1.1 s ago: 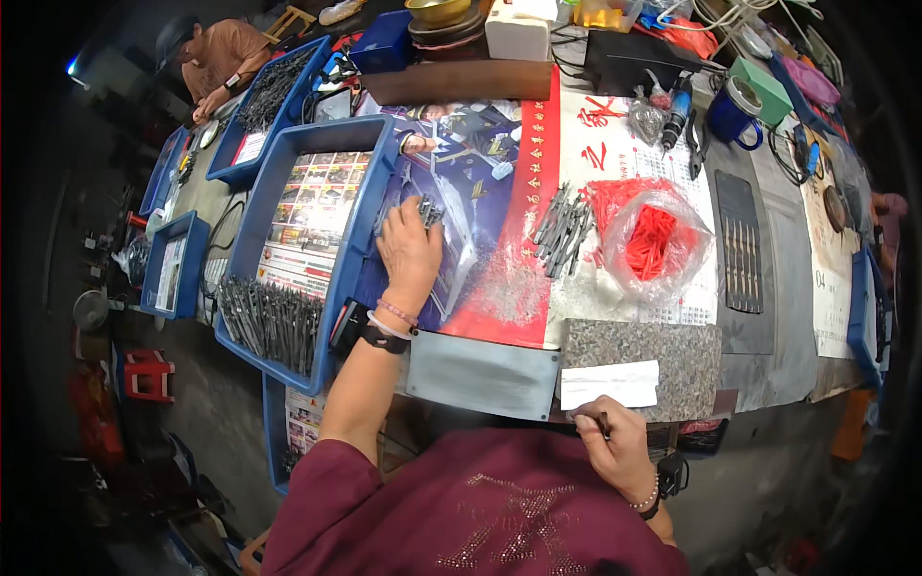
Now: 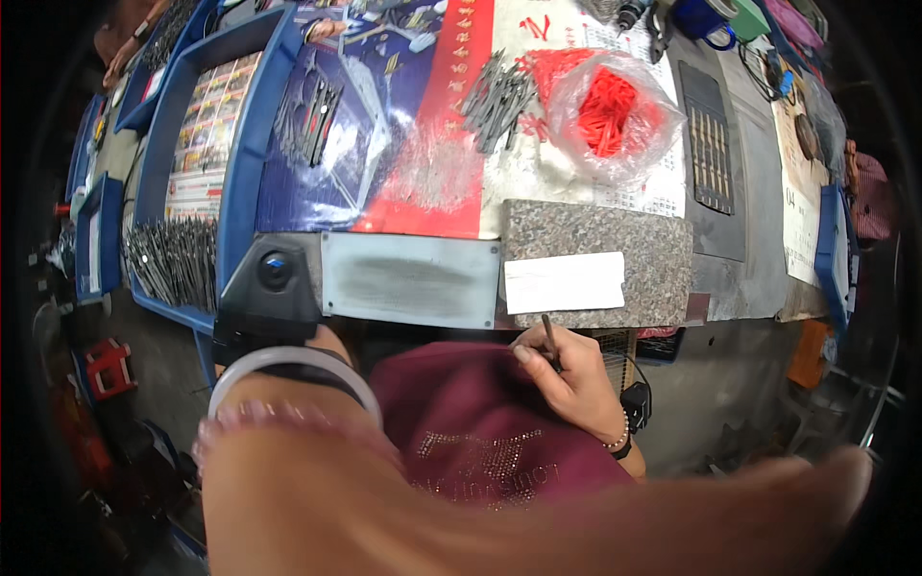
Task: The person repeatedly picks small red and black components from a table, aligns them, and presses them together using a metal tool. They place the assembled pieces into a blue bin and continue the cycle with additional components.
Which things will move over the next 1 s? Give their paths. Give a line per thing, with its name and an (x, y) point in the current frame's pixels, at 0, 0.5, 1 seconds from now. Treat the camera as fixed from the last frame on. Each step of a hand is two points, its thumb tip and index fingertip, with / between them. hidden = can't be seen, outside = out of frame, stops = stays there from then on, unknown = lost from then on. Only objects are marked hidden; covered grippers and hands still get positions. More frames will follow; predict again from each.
slim dark metal tool: (550, 340) (535, 336) (528, 335)
left hand: outside (463, 90)/(458, 81) (464, 81)/(454, 77)

